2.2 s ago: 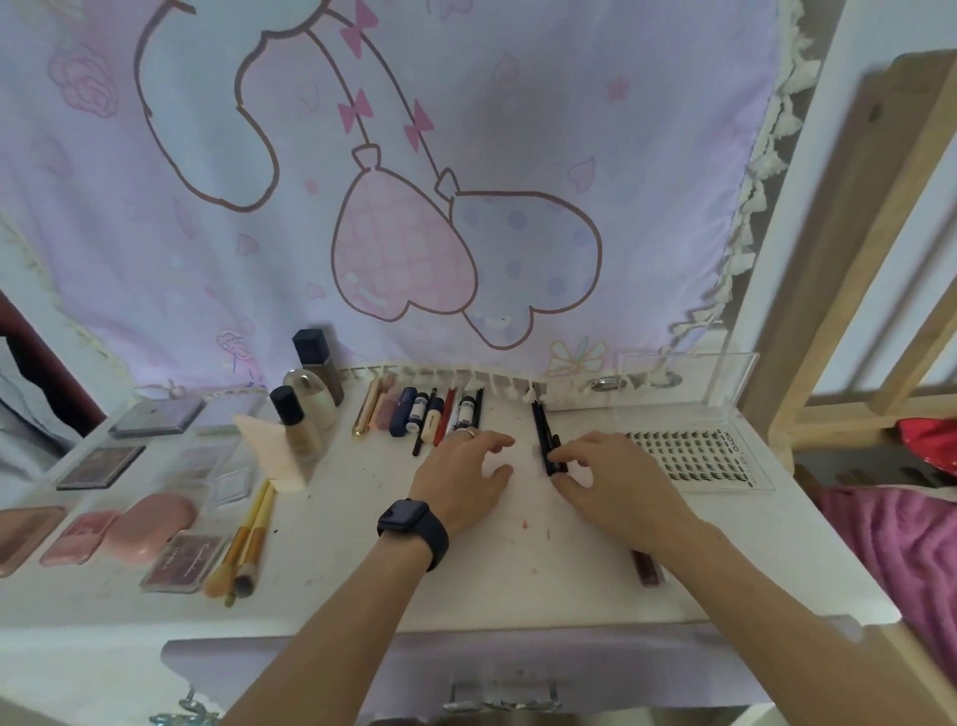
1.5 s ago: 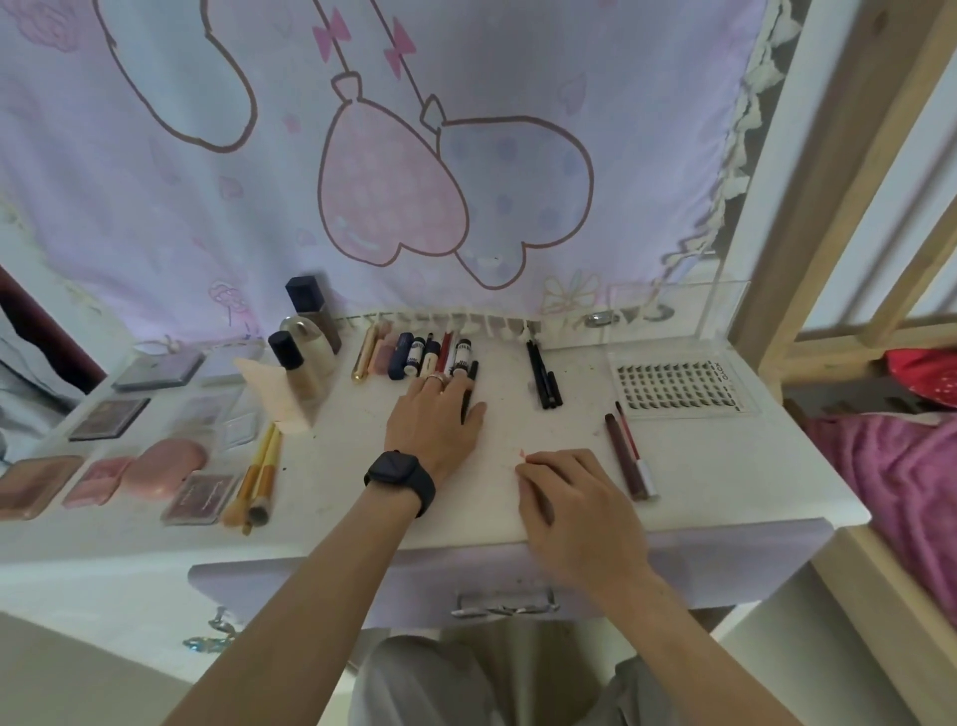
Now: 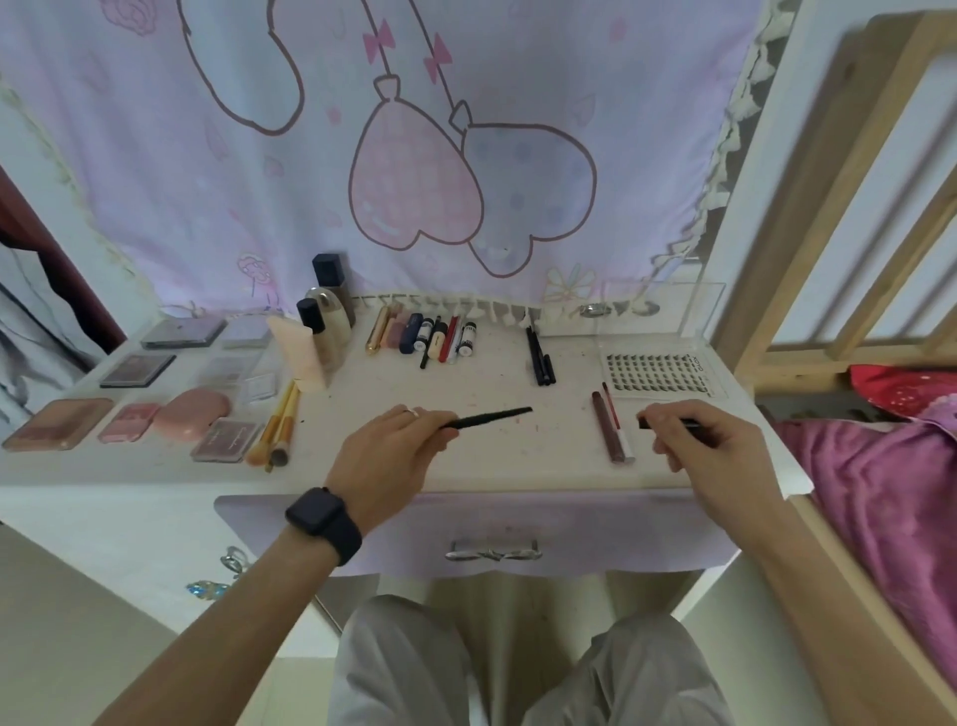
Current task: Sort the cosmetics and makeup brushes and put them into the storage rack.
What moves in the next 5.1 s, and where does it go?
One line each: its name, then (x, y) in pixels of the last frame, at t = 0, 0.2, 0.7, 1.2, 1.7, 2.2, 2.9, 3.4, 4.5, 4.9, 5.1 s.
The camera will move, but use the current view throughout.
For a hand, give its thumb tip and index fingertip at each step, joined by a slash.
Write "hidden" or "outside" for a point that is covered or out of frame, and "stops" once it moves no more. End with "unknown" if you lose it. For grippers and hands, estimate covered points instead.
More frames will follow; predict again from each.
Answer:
slim black eyebrow pencil: (481, 419) (500, 391) (537, 416) (565, 411) (567, 364) (567, 362) (561, 363) (550, 355) stops
black eyebrow pencil cap: (665, 424) (599, 421) (597, 424) (579, 420) (577, 377) (578, 361) (571, 364) (563, 371) stops
small white lip tint bottle: (467, 344) (467, 344) (467, 344) (467, 344) (467, 344) (467, 344) (467, 344) (467, 344) (467, 344) (470, 365) (470, 376)
black lip tint cap with applicator: (470, 328) (470, 328) (470, 328) (470, 328) (470, 328) (470, 328) (470, 328) (470, 328) (470, 328) (470, 350) (475, 361)
left hand: (445, 430)/(454, 416) (478, 421)/(492, 410) (537, 421)/(546, 413) (569, 424)/(567, 416) (561, 370)/(569, 373) (544, 377)/(544, 352) (559, 380)/(544, 345) (534, 374)/(539, 363) (476, 369)/(475, 337) (482, 367)/(463, 364) (468, 378)/(454, 374)
right hand: (655, 406)/(646, 410) (605, 427)/(592, 415) (603, 427)/(590, 424) (575, 428)/(574, 412) (566, 383)/(565, 377) (577, 367)/(578, 370) (567, 375)/(568, 352) (559, 381)/(554, 360) (514, 428)/(509, 411) (504, 447)/(503, 435) (507, 447)/(505, 434)

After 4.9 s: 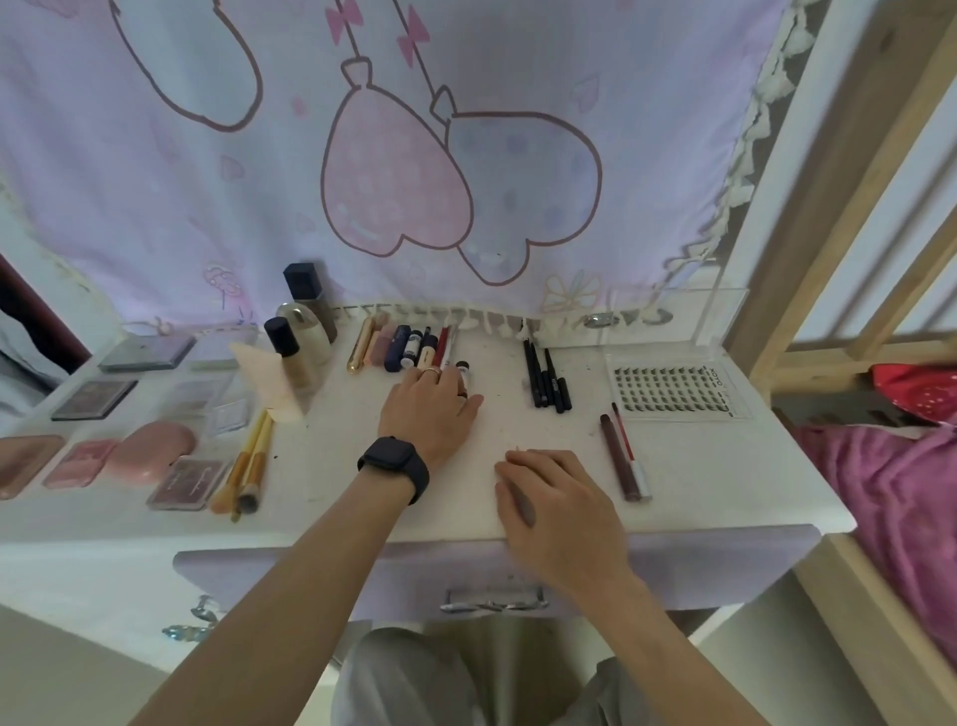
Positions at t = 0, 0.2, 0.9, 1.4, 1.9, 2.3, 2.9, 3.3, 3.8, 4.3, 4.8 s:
small white lip tint bottle: (462, 383) (462, 396) (464, 410) (473, 493) (525, 524) (508, 453) (505, 450) (505, 451) (503, 450) (491, 442) (469, 417)
black lip tint cap with applicator: (462, 367) (467, 379) (467, 401) (507, 481) (547, 519) (538, 449) (529, 450) (528, 452) (531, 451) (543, 445) (566, 434)
left hand: (475, 389)/(454, 385) (460, 402)/(443, 397) (472, 419)/(459, 415) (490, 501)/(486, 455) (498, 489)/(485, 549) (498, 425)/(507, 453) (491, 432)/(505, 439) (488, 434)/(503, 439) (485, 433)/(499, 438) (466, 425)/(486, 432) (457, 416)/(464, 416)
right hand: (501, 486)/(500, 469) (504, 486)/(503, 468) (503, 487)/(502, 468) (512, 470)/(509, 486) (549, 479)/(560, 566) (526, 444)/(524, 443) (529, 429)/(523, 452) (532, 432)/(522, 458) (535, 444)/(525, 444) (546, 447)/(535, 435) (568, 448)/(568, 436)

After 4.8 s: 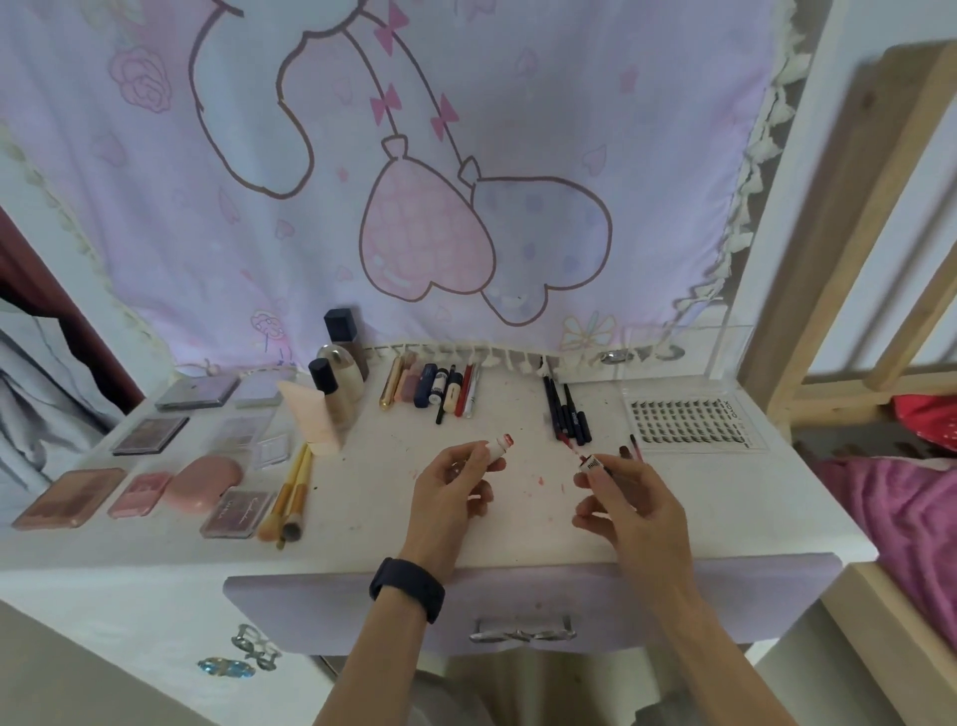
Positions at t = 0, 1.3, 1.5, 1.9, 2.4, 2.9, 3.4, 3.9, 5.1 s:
small white lip tint bottle: (496, 448) (659, 445) stops
black lip tint cap with applicator: (588, 463) (684, 452) stops
slim white mascara tube: (470, 403) (470, 403) (470, 403) (470, 403) (470, 403) (470, 403) (471, 420) (486, 459) (492, 489)
mascara wand with white handle: (476, 376) (476, 376) (476, 376) (476, 376) (476, 376) (476, 376) (471, 394) (525, 446) (530, 487)
left hand: (485, 447)/(491, 447) (671, 447)/(649, 438) (670, 444)/(650, 436) (669, 444)/(649, 433) (528, 428)/(528, 409) (484, 430)/(488, 404) (480, 428)/(457, 413) (476, 464)/(479, 454) (486, 476)/(493, 485)
right hand: (590, 476)/(590, 464) (680, 454)/(681, 446) (678, 454)/(682, 454) (673, 452)/(677, 460) (672, 500)/(665, 481) (526, 495)/(523, 467) (529, 498)/(527, 470) (531, 475)/(546, 442) (537, 484)/(532, 484)

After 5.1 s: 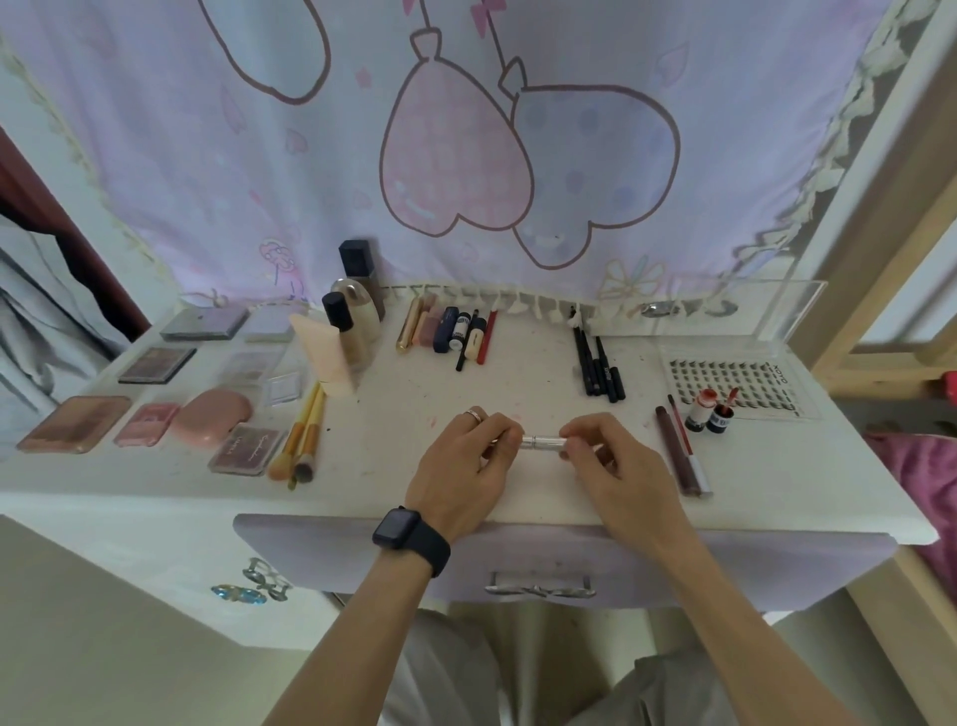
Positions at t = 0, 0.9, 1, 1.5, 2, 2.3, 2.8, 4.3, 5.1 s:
slim white mascara tube: (517, 443) (514, 436) (516, 437) (510, 433) (506, 431) (501, 427) (467, 389) (534, 356) (552, 360)
mascara wand with white handle: (555, 443) (568, 436) (569, 438) (579, 432) (587, 431) (601, 427) (616, 410) (553, 369) (567, 360)
left hand: (512, 430)/(519, 439) (503, 423)/(509, 438) (503, 423)/(509, 437) (494, 419)/(501, 446) (487, 414)/(495, 445) (479, 410)/(489, 443) (446, 391)/(459, 395) (548, 354)/(531, 349) (587, 362)/(565, 345)
right hand: (567, 441)/(563, 441) (581, 439)/(577, 426) (574, 436)/(577, 411) (590, 431)/(579, 425) (600, 434)/(591, 423) (613, 433)/(604, 423) (613, 428)/(623, 420) (554, 371)/(554, 369) (657, 358)/(655, 349)

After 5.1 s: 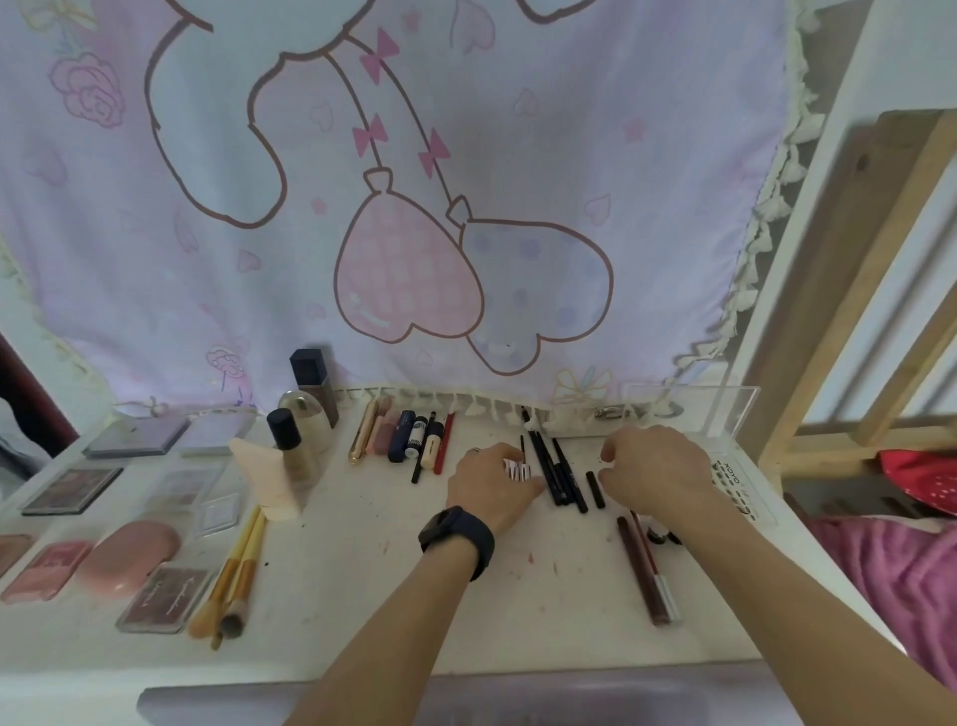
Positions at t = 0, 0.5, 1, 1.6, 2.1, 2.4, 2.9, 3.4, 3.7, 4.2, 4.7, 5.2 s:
black eyebrow pencil cap: (595, 489) (578, 472) (579, 483) (581, 485) (584, 497) stops
red eyeliner pen: (444, 443) (444, 443) (444, 443) (444, 443) (444, 443) (447, 434) (447, 487) (491, 558) (493, 565) (505, 578) (515, 595) (516, 560)
red eyeliner cap: (450, 421) (450, 421) (450, 421) (450, 421) (450, 421) (451, 419) (466, 469) (549, 542) (546, 560) (546, 567) (545, 579) (547, 545)
left hand: (545, 472)/(523, 452) (543, 498)/(535, 461) (541, 496)/(533, 475) (537, 499)/(539, 464) (442, 483)/(442, 456) (457, 480)/(457, 463) (424, 503)/(418, 504) (456, 567)/(470, 562) (446, 552)/(461, 569) (483, 572)/(467, 602) (510, 582)/(508, 641) (512, 572)/(509, 570)
right hand: (613, 466)/(610, 454) (568, 482)/(567, 465) (561, 508)/(556, 481) (574, 499)/(559, 477) (508, 578)/(502, 541) (510, 594)/(508, 567) (516, 594)/(520, 568) (538, 555)/(548, 596) (536, 556)/(553, 616) (545, 563)/(553, 613) (545, 568)/(553, 623) (540, 523)/(571, 598)

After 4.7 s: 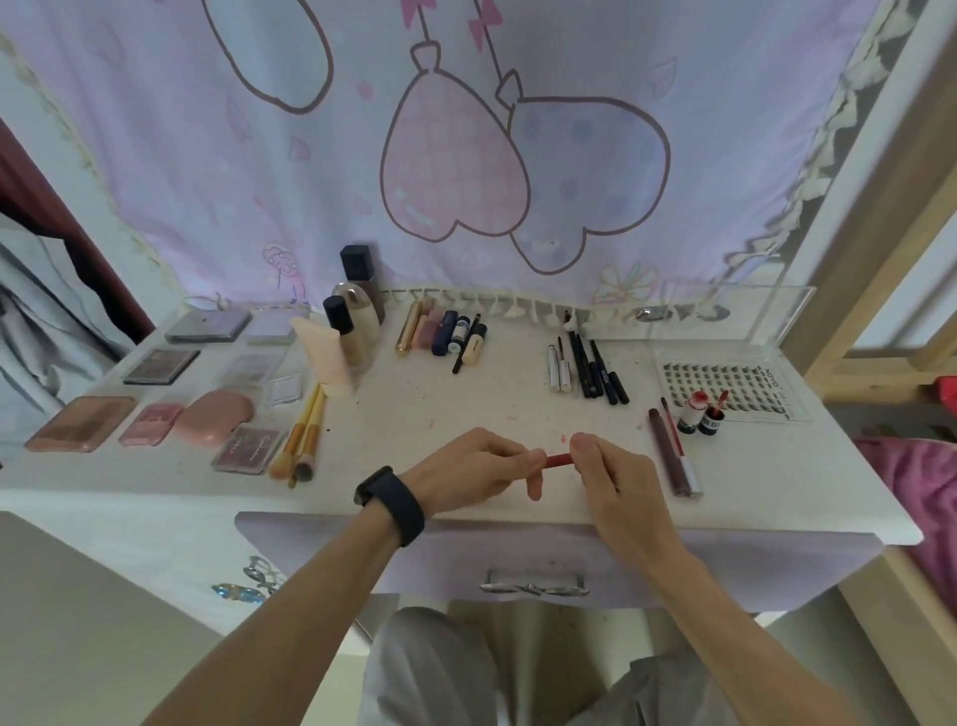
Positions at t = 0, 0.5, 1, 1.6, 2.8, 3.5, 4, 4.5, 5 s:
red eyeliner pen: (547, 463) (553, 430) (565, 429) (603, 451) (577, 368) (658, 343) (630, 346) stops
red eyeliner cap: (576, 457) (581, 425) (592, 418) (614, 431) hidden hidden hidden (653, 379) (628, 384)
left hand: (545, 446)/(540, 493) (549, 426)/(545, 432) (556, 415)/(558, 431) (581, 428)/(566, 451) (573, 369)/(575, 369) (620, 387)/(625, 362) (623, 391)/(625, 372) (636, 387)/(638, 378) (583, 394)/(575, 360)
right hand: (578, 435)/(582, 484) (576, 395)/(601, 454) (594, 398)/(604, 445) (599, 414)/(628, 454) (608, 388)/(606, 386) (658, 364)/(671, 374) (647, 361)/(656, 378) (652, 363)/(659, 371) (636, 368)/(646, 379)

